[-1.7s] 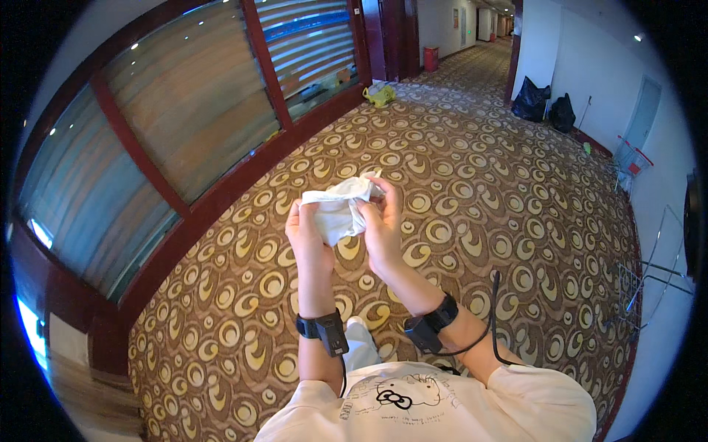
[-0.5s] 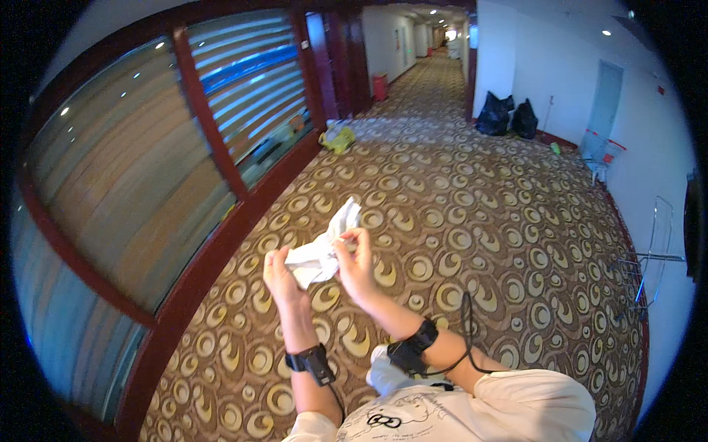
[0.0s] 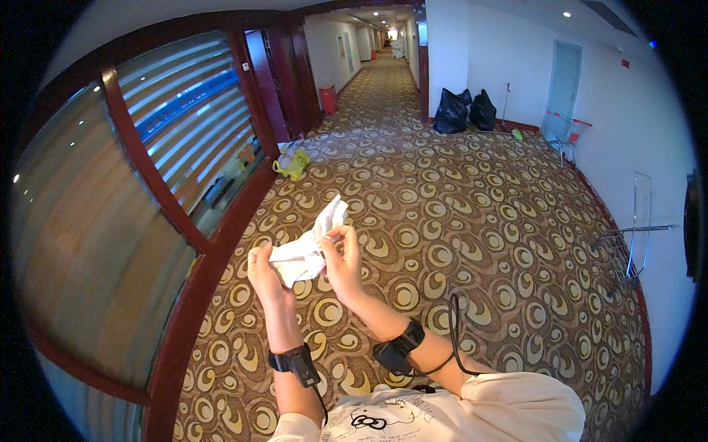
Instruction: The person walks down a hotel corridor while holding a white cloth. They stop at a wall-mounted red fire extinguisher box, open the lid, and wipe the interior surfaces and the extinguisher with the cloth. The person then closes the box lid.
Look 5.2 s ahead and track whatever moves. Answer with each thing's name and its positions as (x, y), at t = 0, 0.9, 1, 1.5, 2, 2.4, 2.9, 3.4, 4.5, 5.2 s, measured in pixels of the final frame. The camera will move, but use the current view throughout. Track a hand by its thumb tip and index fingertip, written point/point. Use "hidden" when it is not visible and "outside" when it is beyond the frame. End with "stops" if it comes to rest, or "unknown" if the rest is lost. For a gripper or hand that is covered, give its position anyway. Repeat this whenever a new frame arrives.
white cloth: (306, 252) (304, 152) (304, 152) (317, 137) (349, 99) (353, 92) (350, 78) (344, 79) (380, 69) (374, 67)
left hand: (268, 244)/(265, 254) (289, 146)/(287, 149) (290, 146)/(289, 149) (302, 134)/(301, 135) (335, 96)/(335, 97) (341, 90)/(341, 91) (339, 75)/(339, 76) (335, 78)/(334, 79) (373, 67)/(372, 68) (368, 66)/(368, 66)
right hand: (323, 241)/(328, 238) (316, 145)/(318, 146) (316, 145)/(317, 145) (326, 130)/(328, 131) (358, 95)/(360, 95) (362, 89)/(364, 89) (357, 77)/(358, 76) (350, 76)/(351, 76) (385, 68)/(386, 68) (378, 66)/(379, 66)

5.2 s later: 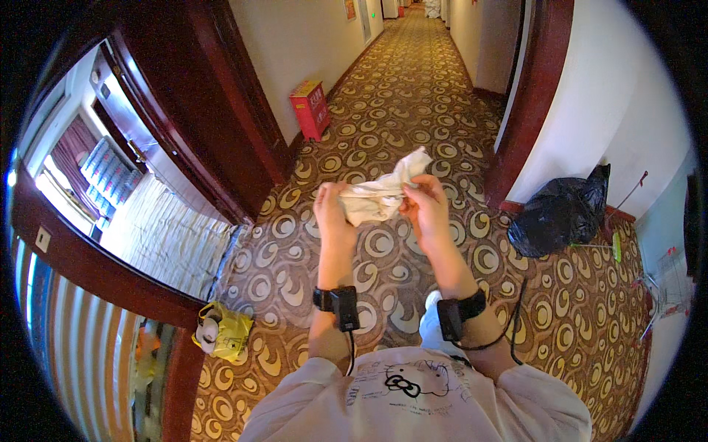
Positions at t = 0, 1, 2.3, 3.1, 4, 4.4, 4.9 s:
white cloth: (378, 196) (427, 96) (338, 50) (319, 54) (309, 59) (318, 69) (320, 80)
left hand: (344, 185)/(343, 189) (406, 87)/(408, 88) (325, 51)/(326, 51) (307, 54)/(309, 54) (300, 60)/(301, 61) (310, 70)/(311, 72) (315, 84)/(315, 86)
right hand: (408, 186)/(413, 181) (442, 91)/(444, 92) (345, 44)/(345, 44) (323, 48)/(322, 49) (313, 54)/(314, 55) (320, 65)/(322, 66) (320, 76)/(322, 77)

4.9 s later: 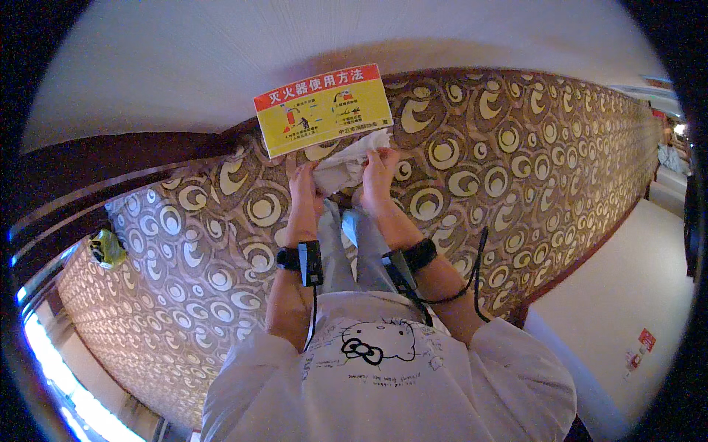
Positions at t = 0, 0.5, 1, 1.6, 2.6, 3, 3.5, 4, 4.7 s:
white cloth: (344, 167) (338, 130) (348, 110) (306, 93) (276, 128) (359, 95) (359, 124) (291, 125) (352, 126)
left hand: (315, 162)/(318, 159) (304, 148)/(305, 151) (277, 163)/(276, 157) (278, 159)/(277, 158) (280, 162)/(280, 161) (278, 163)/(279, 162) (279, 164)/(277, 163) (275, 160)/(274, 162) (271, 161)/(276, 159)
right hand: (369, 150)/(377, 149) (356, 116)/(372, 110) (355, 110)/(360, 91) (309, 84)/(316, 75) (285, 139)/(278, 125) (367, 84)/(366, 69) (375, 114)/(378, 102) (289, 131)/(293, 118) (356, 131)/(354, 121)

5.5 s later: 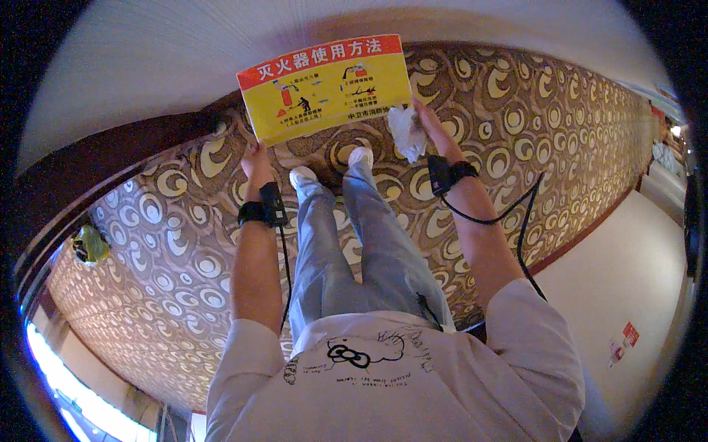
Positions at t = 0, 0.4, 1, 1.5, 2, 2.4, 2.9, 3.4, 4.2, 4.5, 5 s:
white cloth: (406, 133) (411, 138) (434, 83) (424, 34) (422, 36) (419, 36) (416, 27) (408, 53) (319, 98) (280, 100) (274, 105)
red box lid with yellow instruction label: (325, 87) (327, 86) (332, 56) (323, 27) (323, 26) (322, 27) (321, 22) (323, 23) (317, 22) stops
left hand: (261, 144)/(260, 146) (260, 142)/(260, 144) (228, 92)/(220, 104) (217, 49)/(209, 71) (217, 44)/(211, 72) (219, 44)/(210, 72) (216, 36)/(208, 61) (212, 35)/(211, 59) (270, 138)/(263, 132) (285, 140)/(280, 134) (285, 140)/(278, 135)
right hand: (413, 101)/(399, 110) (410, 101)/(405, 108) (445, 58)/(430, 57) outside/(414, 9) outside/(412, 12) outside/(411, 12) outside/(422, 12) (416, 8)/(417, 28) (319, 66)/(330, 58) (273, 79)/(276, 66) (261, 90)/(268, 86)

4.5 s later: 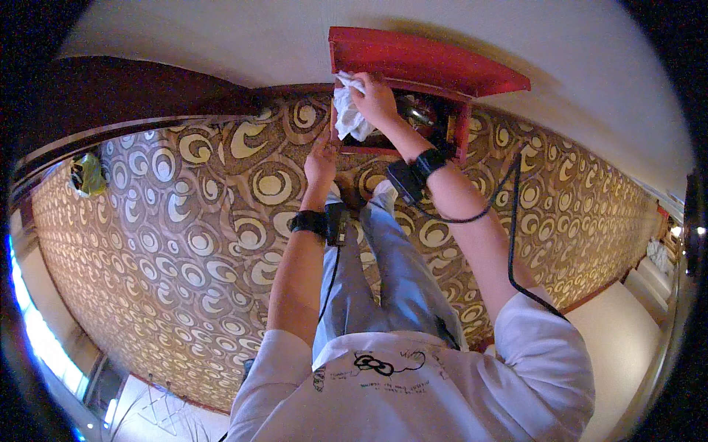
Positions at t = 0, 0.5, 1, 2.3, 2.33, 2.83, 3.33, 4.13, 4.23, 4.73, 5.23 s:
white cloth: (350, 110) (340, 113) (334, 107) (334, 147) (334, 147) (346, 144) (368, 166) (375, 159) (396, 158) (420, 164) (455, 179)
left hand: (333, 149)/(329, 142) (334, 150)/(328, 142) (332, 149)/(327, 143) (328, 151)/(324, 143) (328, 152)/(324, 143) (324, 166)/(320, 157) (318, 154)/(319, 154) (330, 144)/(326, 149) (333, 143)/(327, 148) (332, 141)/(323, 146) (329, 141)/(321, 148)
right hand: (351, 88)/(358, 78) (333, 93)/(339, 92) (335, 76)/(341, 79) (320, 125)/(323, 127) (321, 127)/(324, 128) (322, 151)/(317, 135) (366, 162)/(357, 145) (375, 160)/(378, 141) (398, 158)/(401, 141) (432, 156)/(447, 148) (472, 180)/(483, 178)

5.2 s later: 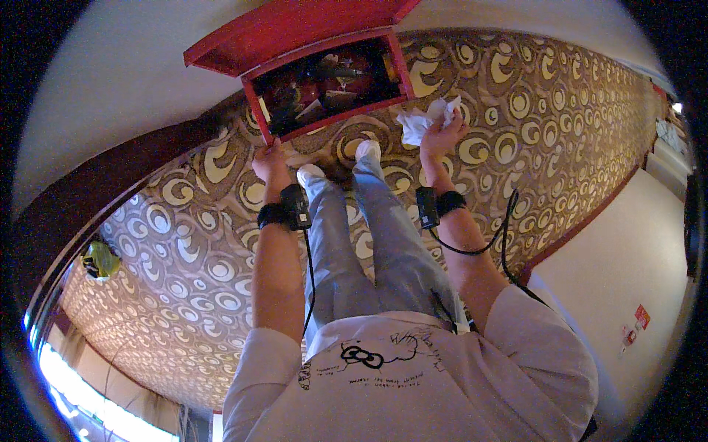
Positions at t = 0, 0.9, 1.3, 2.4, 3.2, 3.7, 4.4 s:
white cloth: (423, 122) (413, 104) (402, 67) (426, 103) (329, 92) (354, 96) (303, 111)
left hand: (280, 138)/(276, 147) (307, 122)/(314, 123) (330, 138)/(310, 120) (324, 129)/(319, 122) (333, 135)/(322, 128) (336, 140)/(324, 122) (334, 134)/(321, 125)
right hand: (441, 116)/(453, 110) (410, 92)/(407, 77) (397, 54)/(391, 41) (424, 92)/(431, 75) (332, 85)/(328, 69) (360, 73)/(373, 59) (300, 93)/(298, 84)

